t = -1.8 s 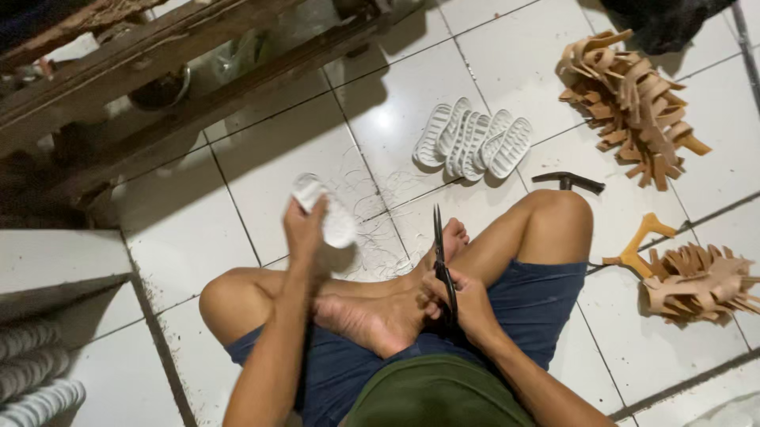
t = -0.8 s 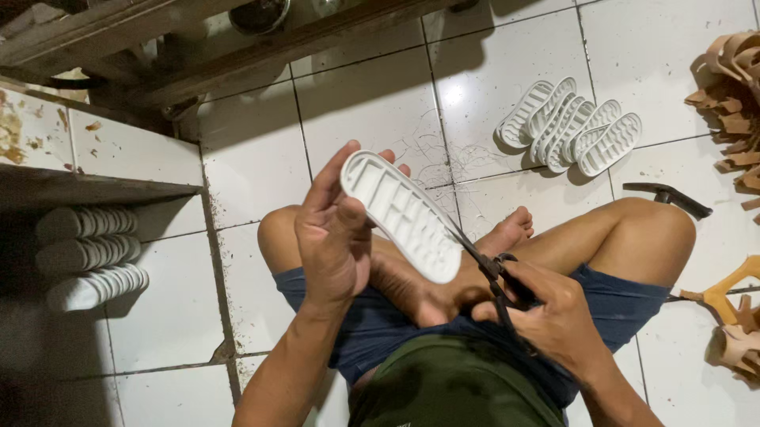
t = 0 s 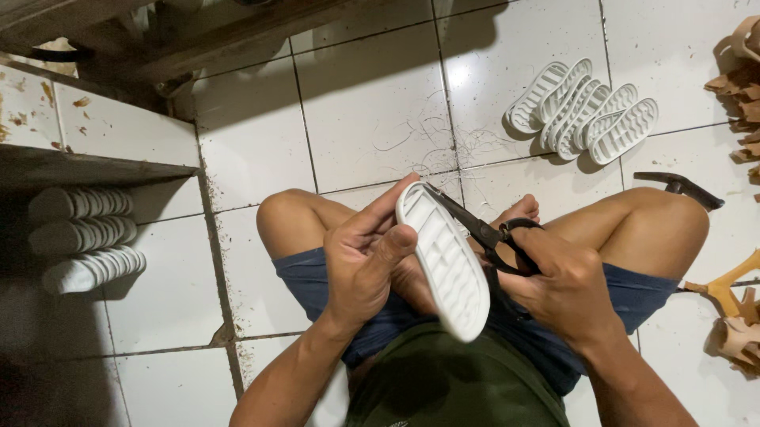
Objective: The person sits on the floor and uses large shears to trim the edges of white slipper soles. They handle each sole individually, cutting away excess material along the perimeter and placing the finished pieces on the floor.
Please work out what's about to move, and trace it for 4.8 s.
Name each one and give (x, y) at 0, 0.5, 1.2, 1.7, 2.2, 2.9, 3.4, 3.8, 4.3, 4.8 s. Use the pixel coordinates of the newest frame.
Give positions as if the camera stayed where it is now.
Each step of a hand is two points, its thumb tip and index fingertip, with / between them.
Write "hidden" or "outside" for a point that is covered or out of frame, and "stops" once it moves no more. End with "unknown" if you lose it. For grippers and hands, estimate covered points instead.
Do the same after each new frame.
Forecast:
large black shears: (489, 238) (504, 246) (529, 204) (506, 270) (502, 270) (497, 269) (476, 249) (514, 228) (491, 255) (493, 256)
white slipper sole: (443, 261) (414, 312) (434, 291) (348, 263) (346, 235) (403, 237) (403, 269) (443, 258) (433, 251) (428, 295)
left hand: (407, 232)/(410, 180) (397, 223)/(436, 241) (466, 313)/(455, 243) (417, 282)/(396, 208) (406, 292)/(364, 191) (424, 309)/(420, 213) (419, 353)/(443, 270) (409, 296)/(418, 179) (396, 253)/(395, 173) (392, 269)/(411, 207)
right hand: (502, 263)/(511, 239) (504, 269)/(535, 248) (495, 242)/(482, 244) (491, 314)/(523, 272) (489, 307)/(525, 272) (493, 305)/(522, 275) (485, 290)/(497, 252) (496, 280)/(479, 273) (500, 282)/(513, 252) (505, 279)/(524, 260)

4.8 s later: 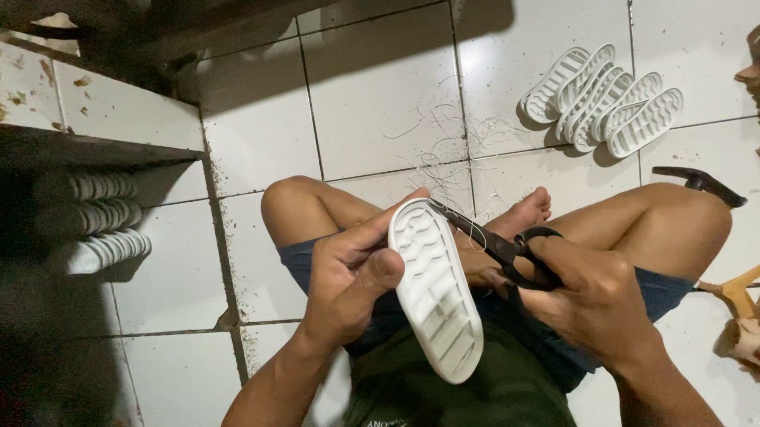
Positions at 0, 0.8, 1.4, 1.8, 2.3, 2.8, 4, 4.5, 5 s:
large black shears: (501, 250) (513, 255) (510, 239) (515, 242) (492, 245) (534, 204) (516, 224) (526, 227) (513, 235)
white slipper sole: (435, 289) (396, 309) (429, 253) (438, 259) (443, 241) (452, 246) (352, 241) (370, 217) (429, 226)
left hand: (398, 263)/(419, 199) (404, 229)/(434, 276) (386, 197)/(452, 227) (401, 192)/(494, 229) (414, 198)/(451, 198) (441, 231)/(464, 207) (444, 281)/(367, 144) (441, 282)/(409, 173) (457, 312)/(457, 206)
right hand: (512, 274)/(533, 255) (529, 284)/(551, 253) (509, 270)/(541, 235) (521, 269)/(551, 258) (498, 268)/(525, 260) (501, 237)/(493, 231) (511, 259)/(539, 225) (523, 262)/(558, 235) (512, 263)/(549, 245)

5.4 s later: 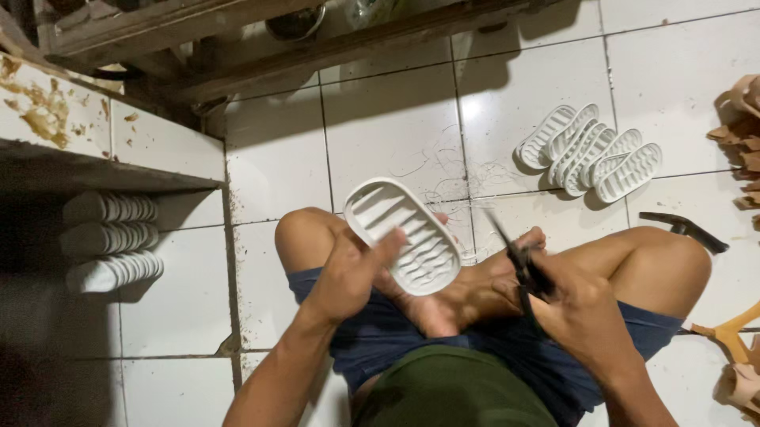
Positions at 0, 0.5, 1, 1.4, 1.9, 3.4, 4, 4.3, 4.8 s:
large black shears: (522, 264) (528, 312) (526, 319) (523, 315) (518, 299) stops
white slipper sole: (403, 236) (425, 244) (474, 255) (521, 220) (513, 135) hidden hidden hidden hidden
bunch of white slipper soles: (589, 153) (589, 153) (589, 153) (589, 153) (574, 162) (576, 116) (549, 123) (550, 135) (579, 115)
left hand: (409, 235)/(432, 223) (423, 230)/(444, 221) (471, 239)/(481, 245) (533, 198)/(537, 207) (503, 165)/(486, 141) (585, 169)/(558, 95) (558, 170)/(535, 96) (550, 183)/(519, 117) (529, 186)/(491, 118)
right hand: (513, 291)/(523, 259) (522, 332)/(542, 327) (506, 334)/(527, 311) (525, 301)/(535, 292) (601, 180)/(639, 172) (523, 166)/(600, 95) (514, 169)/(555, 95) (521, 161)/(560, 87) (548, 154)/(596, 84)

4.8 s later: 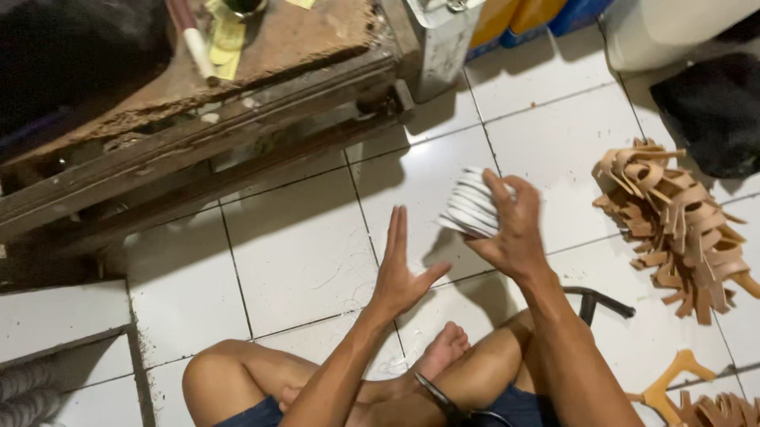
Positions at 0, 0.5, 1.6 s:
bunch of white slipper soles: (474, 204) (434, 273) outside
left hand: (450, 267)/(401, 205) (454, 299)/(441, 253) outside
right hand: (461, 232)/(484, 170) (432, 285)/(451, 203) (355, 324)/(347, 332)

